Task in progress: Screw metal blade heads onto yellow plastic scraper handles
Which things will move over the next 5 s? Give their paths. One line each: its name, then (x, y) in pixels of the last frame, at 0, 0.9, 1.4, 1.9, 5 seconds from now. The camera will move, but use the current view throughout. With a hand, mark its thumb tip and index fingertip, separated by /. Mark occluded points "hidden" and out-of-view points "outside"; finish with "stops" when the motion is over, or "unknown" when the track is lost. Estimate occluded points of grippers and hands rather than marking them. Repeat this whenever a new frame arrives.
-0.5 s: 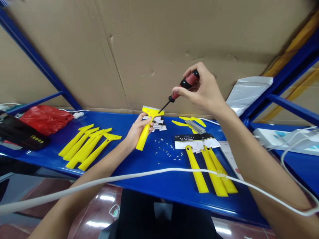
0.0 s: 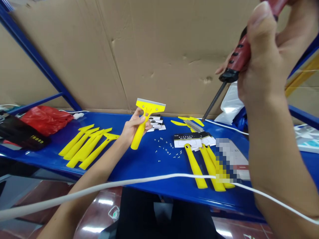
red and black screwdriver: (178, 89) (176, 89) (173, 92) (213, 76) (232, 144)
yellow scraper with blade: (143, 123) (148, 129) (149, 129) (146, 126) (149, 120)
left hand: (146, 119)/(143, 111) (157, 120)/(152, 115) (157, 120)/(152, 116) (152, 114)/(149, 113) (161, 122)/(156, 123)

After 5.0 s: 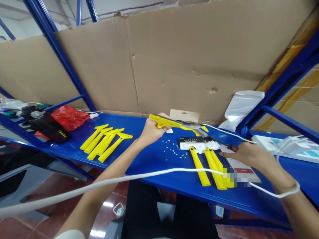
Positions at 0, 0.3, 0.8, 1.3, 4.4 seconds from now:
red and black screwdriver: (234, 149) (232, 135) (206, 128) (199, 129) (249, 148)
yellow scraper with blade: (162, 122) (164, 125) (162, 126) (152, 106) (168, 133)
black and white packaging card: (184, 118) (186, 122) (186, 123) (185, 131) (165, 126)
left hand: (173, 125)/(168, 125) (180, 125)/(166, 124) (178, 126)/(164, 129) (150, 93)/(154, 101) (158, 116)/(165, 118)
right hand: (219, 150)/(238, 155) (218, 135)/(232, 143) (200, 117)/(198, 134) (186, 133)/(188, 131) (235, 151)/(244, 158)

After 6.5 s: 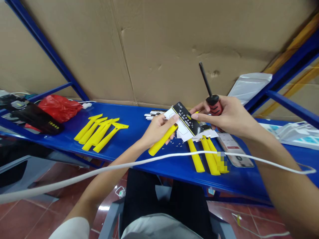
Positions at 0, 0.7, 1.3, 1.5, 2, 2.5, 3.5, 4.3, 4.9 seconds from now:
red and black screwdriver: (212, 98) (193, 82) (199, 88) (201, 90) (206, 91) (199, 84) (240, 66) (181, 111) (183, 114)
yellow scraper with blade: (168, 133) (167, 121) (176, 127) (178, 128) (180, 129) (177, 130) (199, 124) (183, 140) (184, 142)
black and white packaging card: (183, 121) (181, 110) (183, 104) (187, 105) (192, 107) (182, 105) (205, 100) (180, 127) (182, 128)
left hand: (181, 114)/(177, 123) (169, 132)/(163, 111) (186, 117)/(181, 127) (188, 119)/(182, 128) (190, 126)/(186, 122) (183, 119)/(184, 123) (191, 163)/(194, 148) (180, 157)/(181, 137) (179, 156)/(181, 138)
right hand: (190, 118)/(209, 114) (179, 102)/(191, 100) unknown

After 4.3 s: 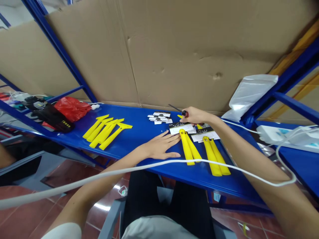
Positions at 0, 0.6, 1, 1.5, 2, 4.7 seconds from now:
red and black screwdriver: (183, 113) (185, 116) (193, 116) (194, 119) (195, 119) (199, 114)
yellow scraper with blade: (185, 141) (185, 143) (190, 145) (187, 149) (186, 148) (190, 146)
black and white packaging card: (182, 128) (183, 129) (190, 130) (192, 134) (189, 133) (188, 129)
left hand: (181, 157)/(183, 138) (180, 157)/(183, 139) (180, 156)/(182, 138) (180, 154)/(180, 137) (180, 159)/(187, 144) (122, 131)/(121, 127)
right hand: (180, 122)/(185, 119) (180, 126)/(186, 122) (190, 126)/(196, 122) (191, 132)/(197, 125) (192, 131)/(197, 124) (196, 123)/(198, 120)

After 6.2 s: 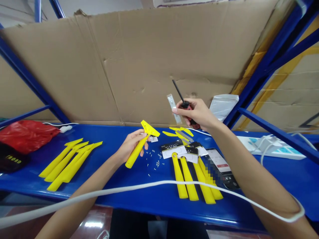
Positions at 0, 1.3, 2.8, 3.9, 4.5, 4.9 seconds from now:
red and black screwdriver: (185, 104) (159, 133) (170, 132) (165, 122) (159, 129) (158, 131)
yellow plastic scraper handle: (139, 146) (140, 157) (139, 154) stops
metal scraper blade: (174, 109) (152, 137) (148, 133) (151, 136) (146, 134) (146, 134)
yellow plastic clamp plate: (169, 134) hidden (166, 132) (152, 124) (145, 130) (144, 132)
left hand: (148, 134)/(149, 134) (154, 140)/(151, 144) (149, 135)/(146, 142) (151, 136)/(149, 142) (147, 134)/(145, 140) (148, 132)/(146, 141)
right hand: (170, 109)/(177, 112) (151, 141)/(160, 140) (168, 135)/(169, 131) (150, 122)/(159, 125) (146, 132)/(157, 135) (147, 134)/(157, 136)

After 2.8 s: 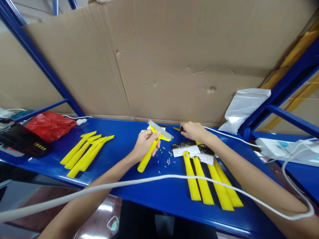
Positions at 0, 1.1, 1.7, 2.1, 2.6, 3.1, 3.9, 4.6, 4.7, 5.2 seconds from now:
red and black screwdriver: (182, 129) (180, 119) (172, 126) (171, 128) (187, 122) (199, 120) (289, 184) (279, 182) (280, 180) (237, 157)
yellow plastic scraper handle: (151, 150) (151, 150) (150, 151) (151, 150) (154, 154) (154, 154) (151, 149) (151, 152) (151, 152) (164, 174)
metal scraper blade: (160, 129) (164, 132) (158, 130) (158, 130) (167, 139) (167, 138) (160, 131) (162, 134) (163, 135) (191, 171)
yellow plastic clamp plate: (178, 129) (166, 120) (157, 126) (156, 128) (165, 132) (162, 131) (153, 126) (157, 129) (157, 129) (188, 159)
left hand: (162, 131)/(158, 138) (164, 133)/(161, 139) (159, 130)/(156, 136) (160, 129)/(157, 138) (165, 132)/(164, 140) (163, 132)/(162, 141) (153, 127)/(156, 131) (157, 129)/(159, 133) (158, 129)/(160, 135) (193, 159)/(185, 175)
right hand: (180, 133)/(180, 128) (164, 118)/(172, 121) (159, 128)/(170, 132) (159, 130)/(169, 132) (174, 132)/(177, 130) (185, 132)/(191, 129) (257, 186)/(276, 186) (253, 187)/(272, 186) (253, 184)/(271, 185) (215, 159)/(231, 164)

